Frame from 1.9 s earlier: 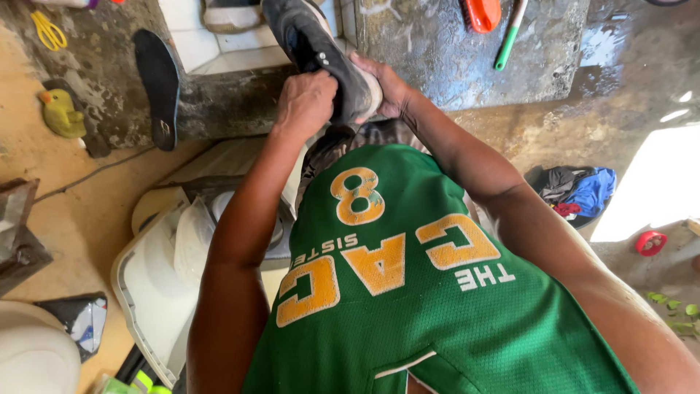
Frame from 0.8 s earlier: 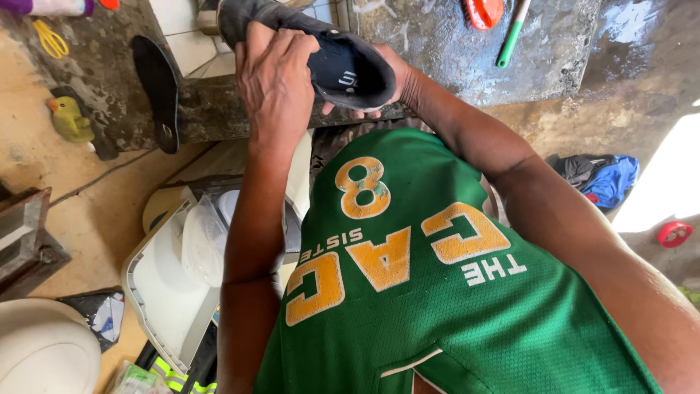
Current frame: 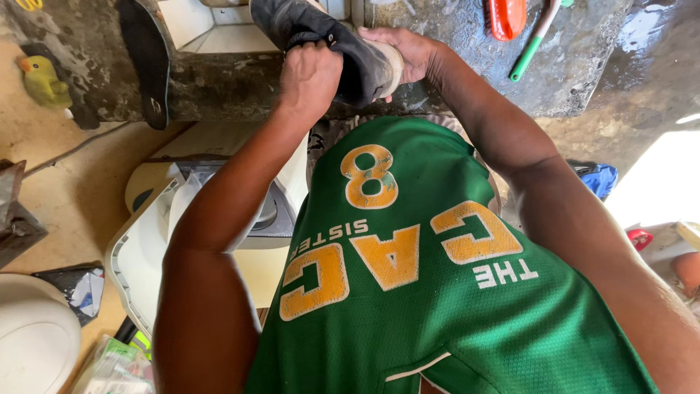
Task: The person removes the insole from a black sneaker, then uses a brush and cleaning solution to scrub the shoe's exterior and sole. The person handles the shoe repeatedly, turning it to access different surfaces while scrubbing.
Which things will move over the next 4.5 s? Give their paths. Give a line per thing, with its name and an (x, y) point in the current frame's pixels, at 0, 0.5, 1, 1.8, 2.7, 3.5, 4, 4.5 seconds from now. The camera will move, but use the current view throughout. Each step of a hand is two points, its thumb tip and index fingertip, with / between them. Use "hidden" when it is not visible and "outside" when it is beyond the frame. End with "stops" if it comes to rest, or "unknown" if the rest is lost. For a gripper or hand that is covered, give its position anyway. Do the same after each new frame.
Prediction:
black sneaker with white sole: (330, 44) (324, 28) (311, 36) (297, 37) (289, 48) (313, 52) (314, 51) (328, 49)
left hand: (324, 63)/(324, 66) (317, 47)/(304, 39) (305, 50)/(306, 48) (274, 31)/(289, 25) (276, 44)/(272, 32) (306, 95)/(301, 79) (301, 66)/(292, 47) (310, 60)/(300, 41)
right hand: (364, 28)/(350, 69) (360, 34)/(342, 52) (332, 70)/(333, 29) (313, 82)/(321, 18) (314, 100)/(317, 26) (335, 114)/(321, 74) (327, 106)/(330, 70) (325, 101)/(318, 60)

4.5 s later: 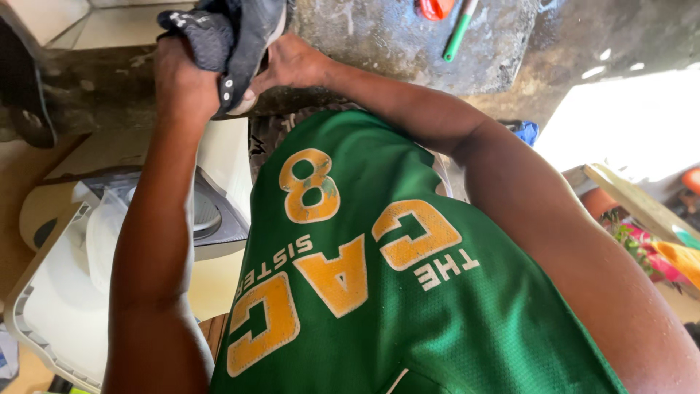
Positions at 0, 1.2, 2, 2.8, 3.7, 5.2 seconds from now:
black sneaker with white sole: (241, 38) (224, 51) (213, 51) (210, 62) (207, 87) (217, 86)
left hand: (221, 52)/(206, 29) (229, 84)/(220, 65) (229, 91)/(223, 59) (233, 84)/(231, 53) (242, 100)/(248, 84) (259, 100)/(267, 79)
right hand: (248, 99)/(231, 52) (247, 104)/(232, 71) (236, 102)/(216, 38) (223, 102)/(199, 20) (209, 80)/(208, 47) (206, 82)/(207, 50)

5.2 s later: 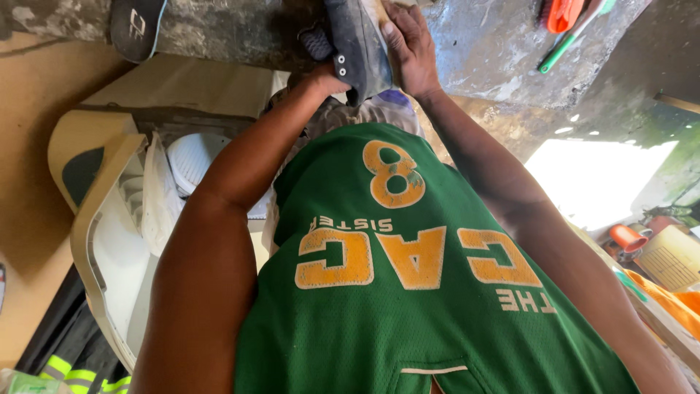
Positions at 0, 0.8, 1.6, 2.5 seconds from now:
left hand: (378, 69)/(390, 51) (382, 64)/(388, 39) (394, 68)/(401, 40) (396, 59)/(412, 48)
right hand: (385, 28)/(383, 2) (386, 26)/outside (389, 27)/(385, 4) (395, 18)/(391, 13)

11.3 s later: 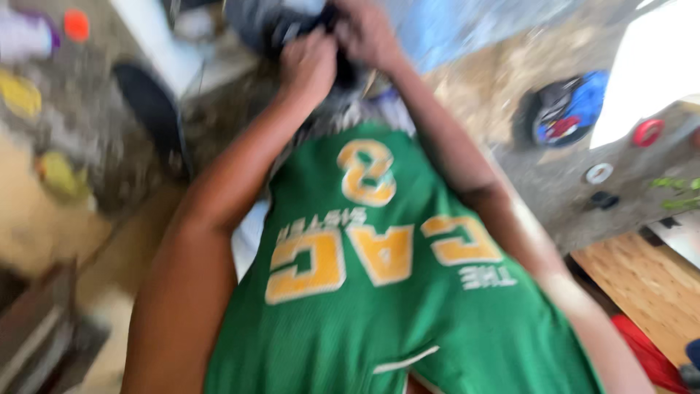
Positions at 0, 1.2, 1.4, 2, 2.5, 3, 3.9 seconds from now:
black sneaker with white sole: (295, 31) (348, 6) (359, 2) outside outside outside outside
left hand: (331, 46)/(329, 48) (359, 25)/(356, 5) (360, 8)/outside (369, 11)/outside outside (344, 5)/outside outside

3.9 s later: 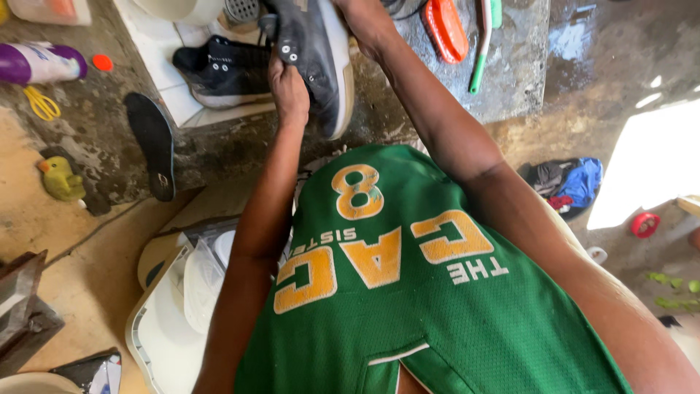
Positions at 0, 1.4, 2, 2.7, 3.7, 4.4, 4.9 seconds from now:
black sneaker with white sole: (315, 55) (335, 75) (334, 72) (297, 109) (276, 117) (287, 104) (244, 119)
black insole: hidden hidden hidden (277, 137) (159, 145) (170, 143) (101, 180)
left hand: (288, 39)/(294, 24) (339, 89)/(332, 70) (335, 91)/(335, 74) (287, 143)/(285, 121) (231, 140)/(227, 134) (212, 145)/(171, 131) (158, 161)/(169, 159)
right hand: outside (358, 53)/(349, 59) (363, 44)/(347, 50) (346, 70)/(321, 87) (324, 109)/(305, 96) (328, 81)/(300, 87) (293, 161)/(273, 102)

